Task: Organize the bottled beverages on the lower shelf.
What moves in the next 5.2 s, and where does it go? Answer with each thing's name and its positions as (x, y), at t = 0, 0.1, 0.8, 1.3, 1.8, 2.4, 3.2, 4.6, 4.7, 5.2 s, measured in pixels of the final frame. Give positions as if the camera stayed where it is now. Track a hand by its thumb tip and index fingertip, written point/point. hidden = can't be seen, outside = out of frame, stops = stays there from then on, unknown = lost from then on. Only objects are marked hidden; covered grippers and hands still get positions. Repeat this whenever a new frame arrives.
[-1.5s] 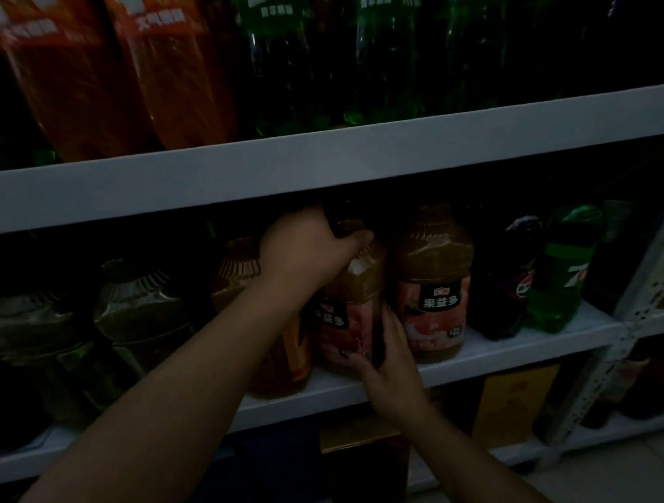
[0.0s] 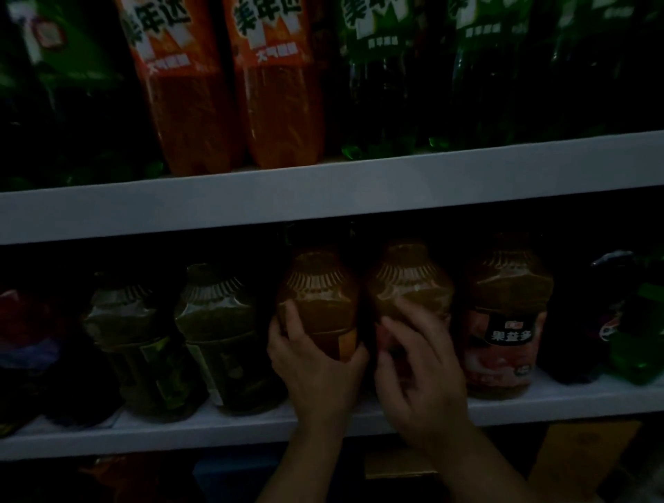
orange juice bottle with yellow label: (319, 316) (313, 320) (318, 332) (325, 335) (309, 339) (319, 330) stops
green kiwi juice bottle: (225, 342) (225, 342) (225, 342) (225, 342) (225, 342) (234, 343) (236, 332) (242, 346) stops
green kiwi juice bottle: (140, 353) (140, 353) (140, 353) (140, 353) (140, 353) (140, 353) (140, 353) (113, 339) (115, 338) (116, 351)
left hand: (372, 337)/(283, 294) (364, 340)/(276, 296) (377, 382)/(272, 351) (351, 389)/(278, 347) (307, 396)/(290, 367) (261, 388)/(209, 356) (266, 369)/(208, 350) (175, 371)/(111, 349) (181, 372)/(112, 344) (164, 386)/(125, 337)
right hand: (382, 346)/(384, 309) (351, 317)/(345, 286) (277, 241)/(295, 218) (289, 250)/(305, 223) (253, 301)/(270, 263) (192, 273)/(217, 255) (178, 269)/(209, 240) (77, 277)/(102, 259) (74, 278)/(105, 259) (80, 280)/(92, 270)

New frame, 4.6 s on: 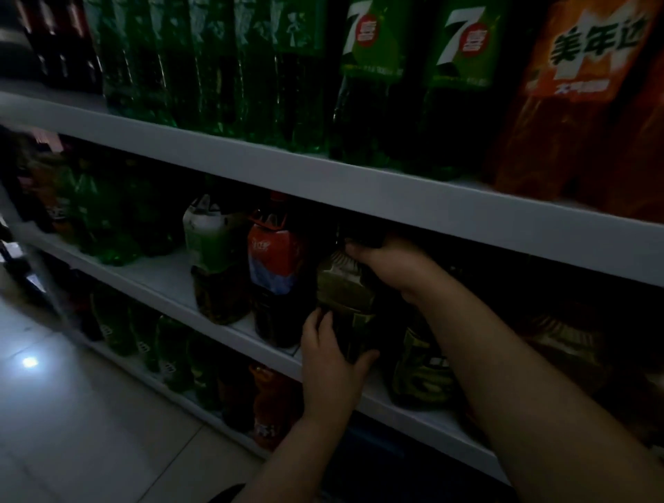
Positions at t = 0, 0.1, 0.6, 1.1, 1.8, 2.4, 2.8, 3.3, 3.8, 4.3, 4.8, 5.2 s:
green kiwi juice bottle: (431, 347) (431, 347) (431, 347) (431, 347) (431, 339) (405, 340) (383, 334) (383, 334) (383, 334) (383, 334) hidden hidden
green kiwi juice bottle: (348, 301) (350, 301) (351, 313) (354, 302) (336, 305) (328, 309) (304, 317) stops
iced tea bottle with red and blue label: (276, 275) (276, 275) (276, 275) (276, 275) (276, 275) (276, 275) (276, 275) (268, 272) (268, 274) (257, 273) (225, 276) (225, 276)
left hand: (379, 347)/(332, 304) (384, 350)/(333, 299) (365, 353)/(337, 296) (371, 344)/(332, 279) (341, 345)/(331, 293) (314, 360)/(315, 318) (232, 314)/(232, 298) (282, 319)/(247, 280) (280, 318)/(251, 271) (261, 313)/(248, 280) (226, 289)/(183, 254) (207, 291)/(191, 248)
right hand: (342, 241)/(351, 228) (340, 241)/(352, 229) (343, 244)/(345, 237) (341, 244)/(359, 236) (427, 270)/(460, 260) (414, 268)/(462, 267) (322, 284)/(341, 266) (248, 220)/(252, 209) (240, 218)/(253, 206) (245, 228)/(258, 217) (200, 213)/(205, 190) (191, 195)/(195, 199)

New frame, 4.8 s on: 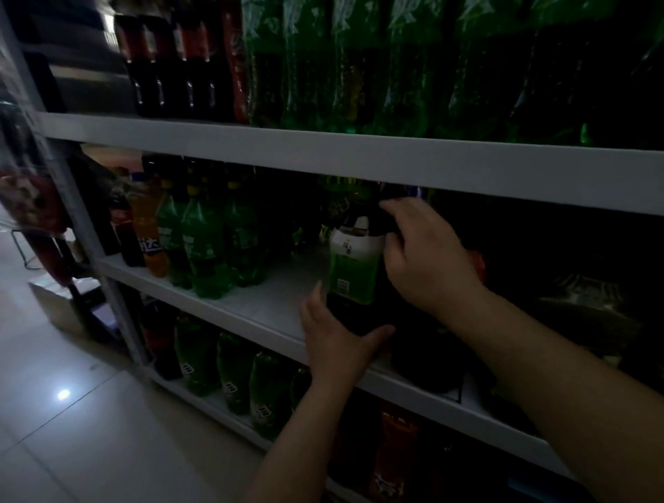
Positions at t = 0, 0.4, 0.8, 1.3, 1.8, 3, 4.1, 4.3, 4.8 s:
iced tea bottle with red and blue label: (441, 322) (441, 322) (441, 322) (441, 322) (437, 297) hidden hidden hidden hidden
green tea bottle with green and white label: (359, 285) (354, 282) (364, 281) (366, 279) (374, 284) (382, 305) hidden hidden hidden
large green Sprite bottle: (196, 355) (196, 355) (196, 355) (196, 355) (196, 355) (196, 355) (191, 341) stops
left hand: (390, 323)/(325, 282) (364, 326)/(338, 275) (345, 320)/(346, 295) (365, 336)/(343, 306) (363, 335)/(340, 308) (187, 351)/(186, 346) (184, 344)/(170, 336) stops
right hand: (386, 231)/(382, 204) (350, 212)/(356, 216) (356, 204)/(376, 220) (369, 221)/(376, 206) (426, 268)/(468, 229) (253, 379)/(248, 362) (219, 331)/(227, 329) (220, 329)/(235, 322) (196, 353)/(210, 324)

